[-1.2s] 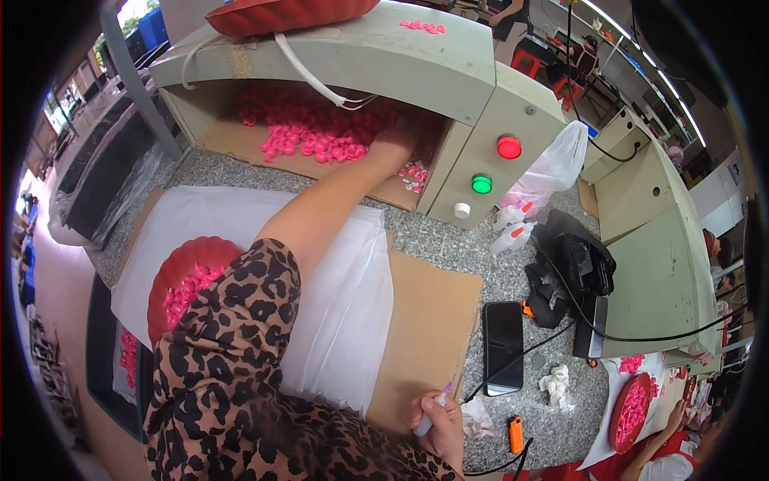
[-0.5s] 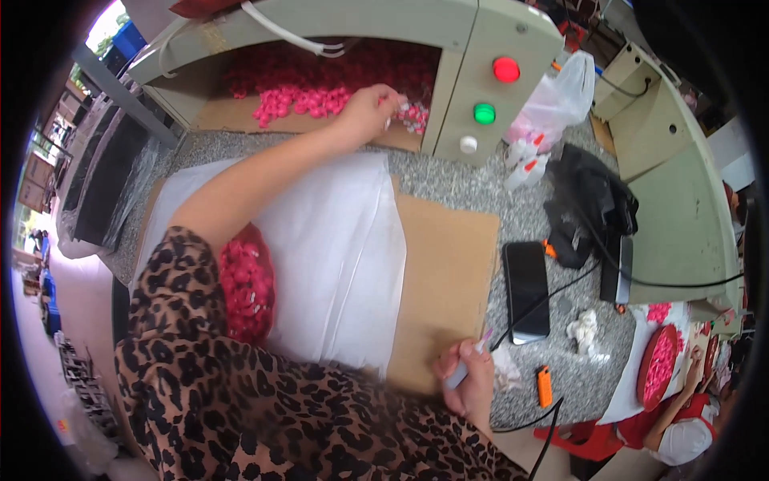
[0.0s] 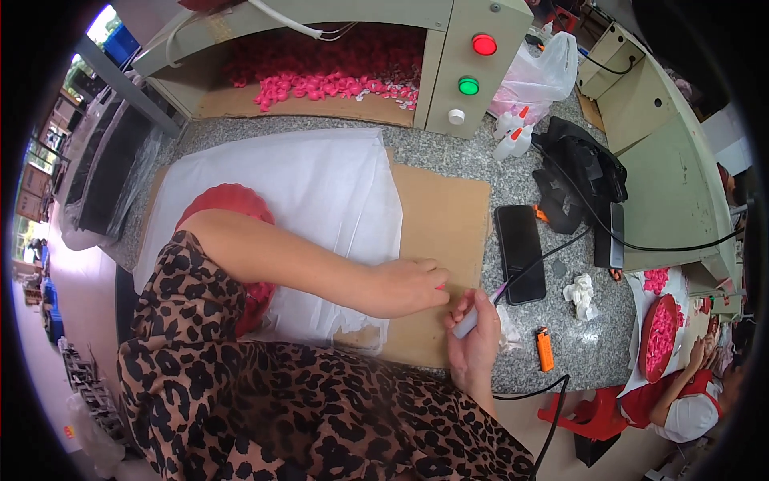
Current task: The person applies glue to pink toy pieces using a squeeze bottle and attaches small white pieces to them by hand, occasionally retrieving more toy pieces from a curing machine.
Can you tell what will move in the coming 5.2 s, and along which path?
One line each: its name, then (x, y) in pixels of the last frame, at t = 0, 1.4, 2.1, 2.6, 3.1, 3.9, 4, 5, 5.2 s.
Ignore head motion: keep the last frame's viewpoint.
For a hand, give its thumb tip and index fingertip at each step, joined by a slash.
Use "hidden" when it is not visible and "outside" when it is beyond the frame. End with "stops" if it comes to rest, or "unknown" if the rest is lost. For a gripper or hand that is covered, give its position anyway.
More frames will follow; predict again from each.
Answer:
small glue squeeze bottle: (470, 319) (471, 326) (472, 330) (471, 329) (465, 325) (464, 299) (464, 299) (461, 331) (455, 351)
handful of small white and pink toy pieces: (440, 286) (422, 292) stops
handful of pink toy pieces: hidden hidden hidden hidden (311, 74) (406, 280) (407, 282) (361, 286) (360, 285)
left hand: (428, 307)/(432, 299) (389, 41)/(388, 30) (389, 41)/(383, 30) (368, 28)/(363, 21) (309, 43)/(312, 42) (410, 284)/(412, 268) (410, 287)/(411, 271) (365, 309)/(373, 295) (346, 318)/(348, 301)
right hand: (484, 296)/(470, 297) (494, 303)/(465, 308) (489, 310)/(468, 316) (487, 307)/(466, 315) (479, 299)/(468, 306) (476, 273)/(464, 279) (476, 272)/(464, 279) (481, 314)/(472, 311) (470, 336)/(465, 329)

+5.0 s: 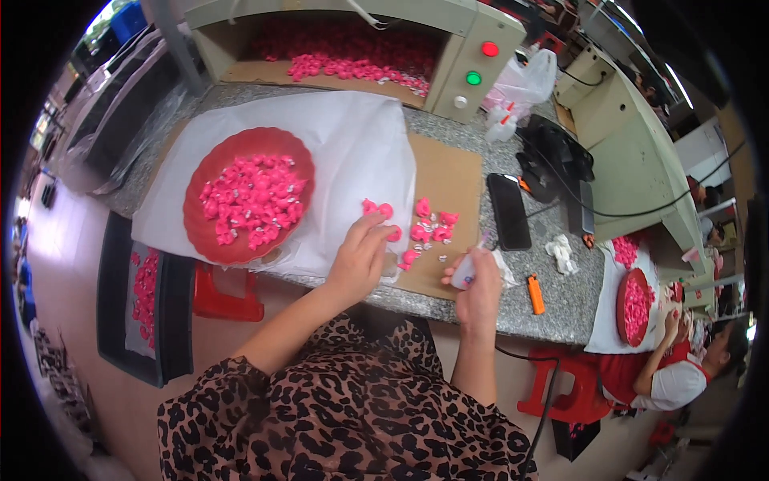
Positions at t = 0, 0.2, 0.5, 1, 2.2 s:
small glue squeeze bottle: (465, 271) (462, 286) (460, 293) (457, 292) (458, 283)
left hand: (382, 246)/(392, 230) (370, 244)/(378, 221) (355, 213)/(344, 180) (358, 161)/(356, 135) (229, 194)/(230, 183)
right hand: (483, 252)/(474, 252) (475, 270)/(469, 266) (458, 281)/(459, 275) (452, 275)/(454, 275) (454, 261)/(455, 263)

